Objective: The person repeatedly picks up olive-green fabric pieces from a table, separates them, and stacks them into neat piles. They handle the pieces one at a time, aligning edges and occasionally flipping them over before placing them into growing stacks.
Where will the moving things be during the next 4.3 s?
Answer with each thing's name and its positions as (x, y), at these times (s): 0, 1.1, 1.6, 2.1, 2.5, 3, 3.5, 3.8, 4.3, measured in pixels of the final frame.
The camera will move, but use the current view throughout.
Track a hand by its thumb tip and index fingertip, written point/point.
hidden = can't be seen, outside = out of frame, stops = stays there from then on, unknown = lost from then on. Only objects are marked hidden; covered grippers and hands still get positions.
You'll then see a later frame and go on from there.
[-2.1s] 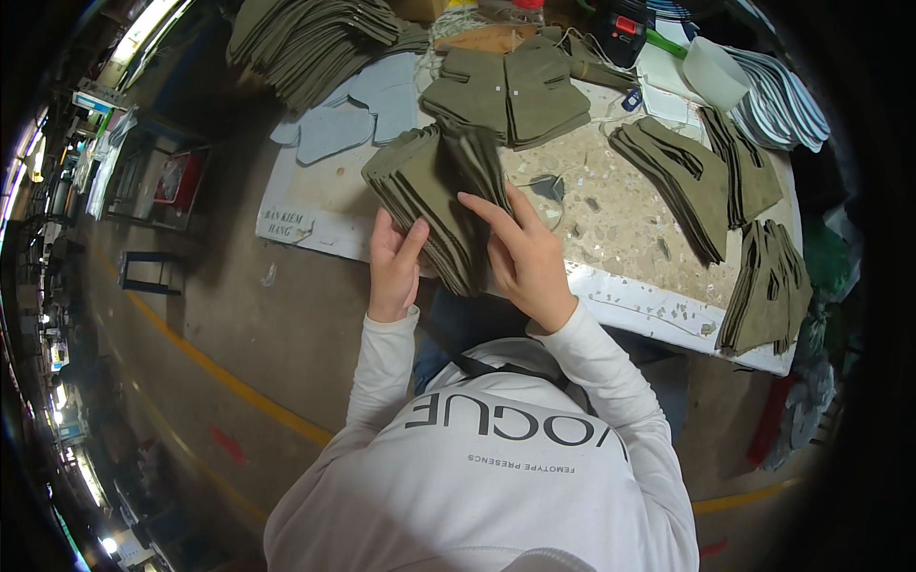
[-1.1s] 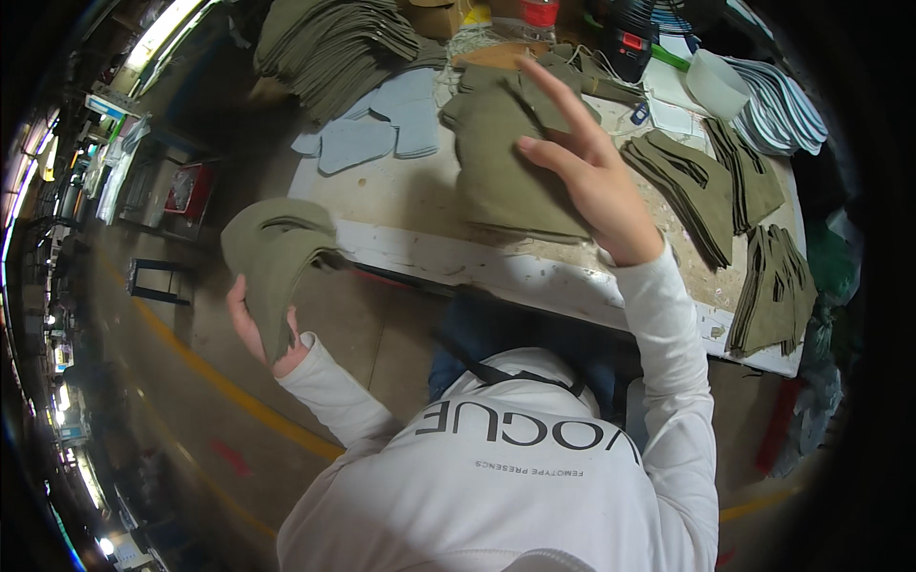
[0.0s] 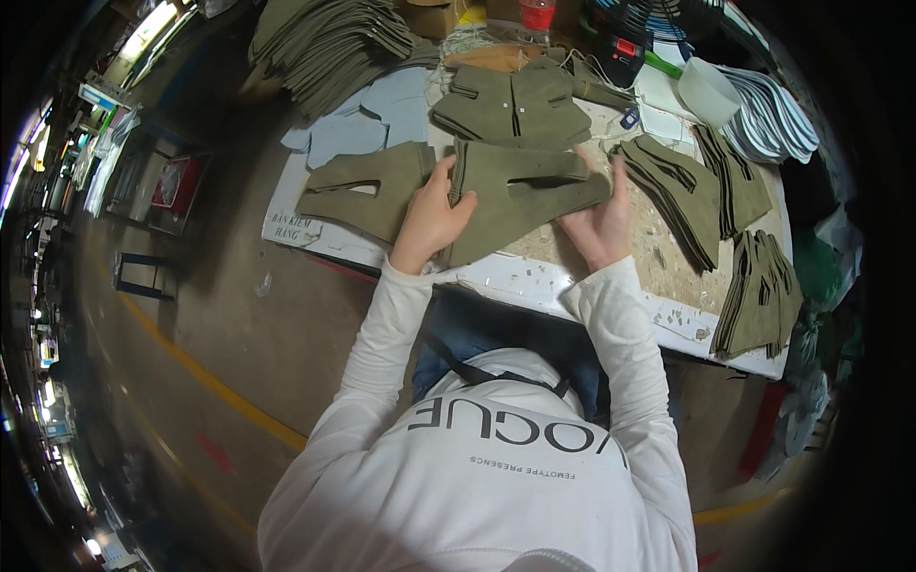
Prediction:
stack of olive-green forked fabric pieces: (512, 193) (495, 194) (495, 194) (495, 194) (505, 176) stops
olive-green forked fabric piece: hidden (495, 197) (603, 222) (613, 273) stops
olive-green forked fabric piece: hidden hidden hidden hidden hidden (381, 199) (379, 200) (446, 138) (548, 256)
left hand: (473, 186)/(461, 153) (398, 204)/(385, 191) (581, 237)/(580, 169) (564, 269)/(579, 222) (490, 226)/(507, 186) (383, 260)/(385, 231) (358, 200)/(355, 188) (459, 180)/(474, 157) (537, 335)/(562, 323)
right hand: (623, 158)/(573, 140) (509, 284)/(502, 259) (692, 274)/(622, 220) (721, 290)/(709, 253) (660, 268)/(667, 240) (578, 346)/(575, 287) (588, 341)/(590, 296) (592, 337)/(593, 300) (602, 342)/(596, 314)

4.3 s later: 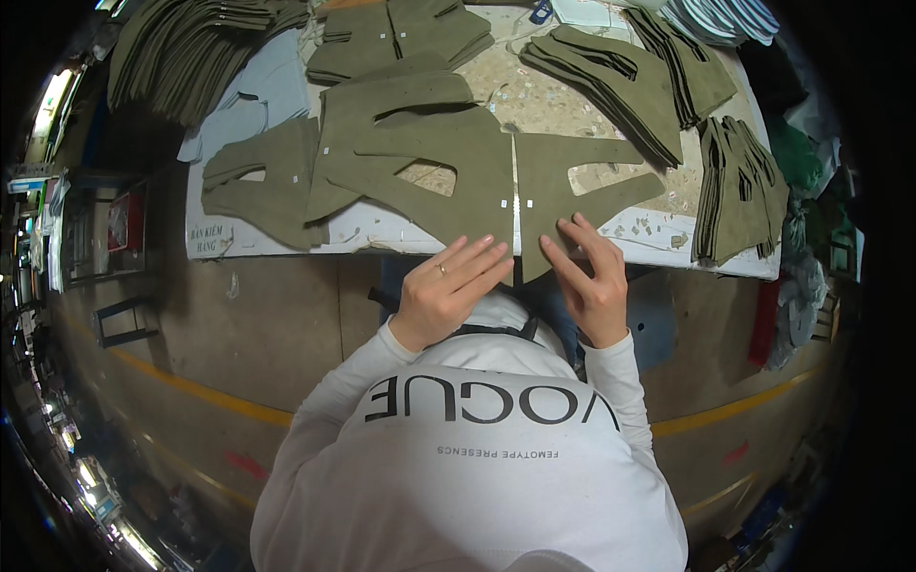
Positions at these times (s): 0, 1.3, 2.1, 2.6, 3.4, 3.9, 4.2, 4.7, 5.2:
olive-green forked fabric piece: (552, 186) (552, 200) (552, 200) (552, 200) (552, 200) (552, 200) (552, 200) (560, 219) (569, 182)
olive-green forked fabric piece: (472, 186) (477, 191) (477, 191) (477, 191) (477, 191) (477, 191) (477, 191) (480, 218) (481, 192)
small olive-green notched fabric piece: (361, 40) (357, 42) (242, 140) (246, 195) (236, 234) (443, 136) (479, 180) (485, 193) (486, 163)
small olive-green notched fabric piece: (426, 29) (431, 23) outside (434, 23) outside (579, 138) (554, 175) (551, 192) (554, 172)
left hand: (481, 277)/(505, 259) (338, 44)/(325, 32) (205, 158)/(196, 127) (217, 218)/(206, 192) (209, 240)/(204, 215) (428, 215)/(411, 155) (459, 232)/(453, 189) (461, 252)/(460, 207) (489, 211)/(501, 187)
right hand: (561, 268)/(545, 239) (472, 36)/(490, 23) outside (463, 37)/(484, 22) outside (610, 162)/(625, 118) (574, 230)/(593, 180) (567, 261)/(589, 208) (552, 266)/(556, 229)

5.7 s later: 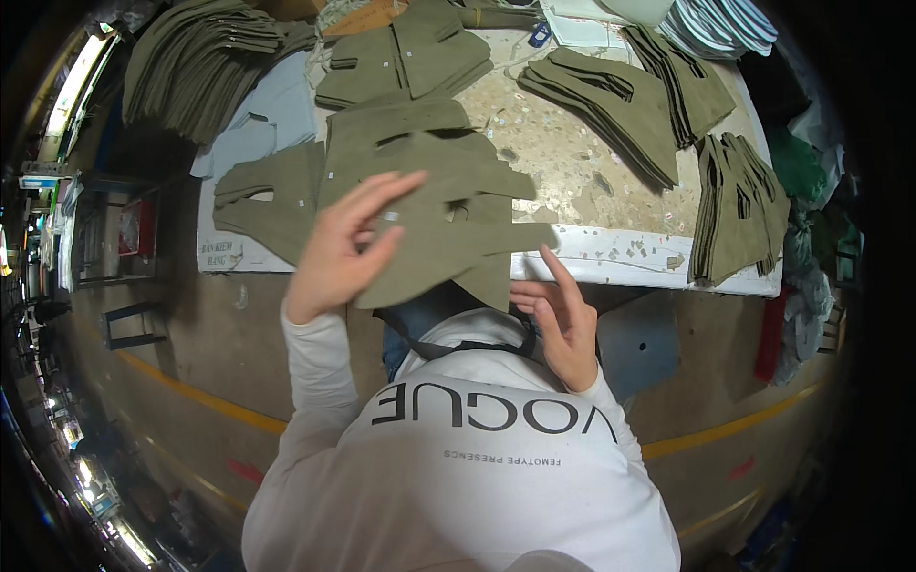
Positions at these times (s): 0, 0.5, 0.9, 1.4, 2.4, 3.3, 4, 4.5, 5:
olive-green forked fabric piece: (429, 229) (420, 225) (446, 240) (436, 244) (512, 207) (616, 102) (644, 107) hidden hidden
olive-green forked fabric piece: (484, 257) (543, 226) (694, 253) (567, 242) (481, 232) (607, 91) (646, 104) stops
small olive-green notched fabric piece: (509, 189) (539, 189) (694, 208) (556, 214) hidden hidden hidden hidden hidden
small olive-green notched fabric piece: (434, 186) (423, 189) (450, 208) (443, 201) hidden hidden hidden hidden hidden
olive-green forked fabric piece: hidden hidden hidden hidden (382, 156) (382, 156) (378, 161) (563, 199) (549, 208)
left hand: (391, 238)/(417, 179) (391, 239)/(392, 184) (406, 241)/(398, 207) (402, 241)/(402, 218) (467, 272)/(455, 207) (340, 195)/(318, 173) (340, 193)/(338, 150) (527, 250)/(534, 157) (385, 246)/(379, 207)
right hand: (535, 298)/(543, 246) (570, 246)/(566, 185) (740, 275)/(724, 189) (593, 244)/(583, 201) (494, 263)/(489, 205) (651, 82)/(628, 31) (670, 118)/(671, 102) (671, 203)/(577, 148) (694, 202)/(663, 157)

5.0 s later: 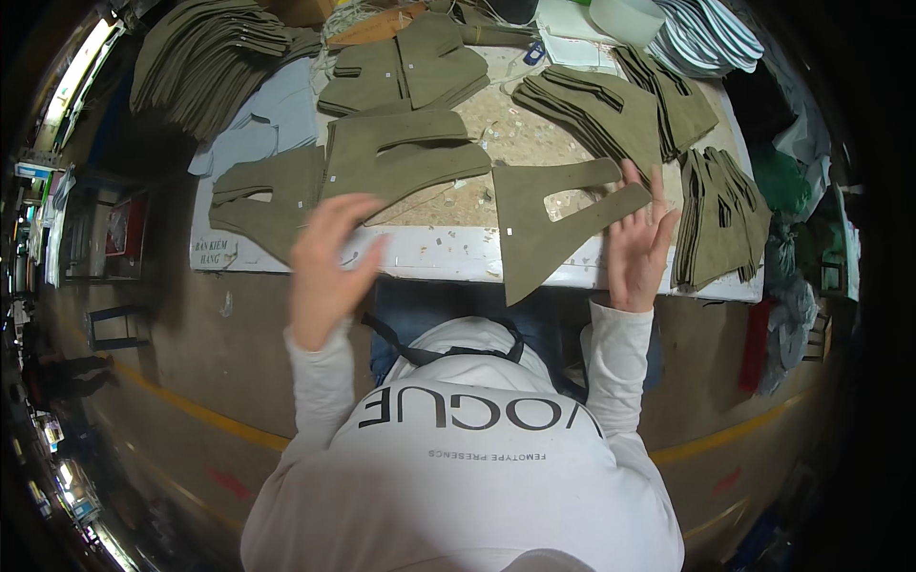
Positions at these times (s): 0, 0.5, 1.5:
olive-green forked fabric piece: (279, 203) (279, 203) (455, 219)
left hand: (381, 249)/(377, 210) (280, 252)/(279, 225) (470, 302)/(490, 287)
right hand: (677, 210)/(647, 169) (555, 267)/(555, 233) (539, 299)/(519, 269)

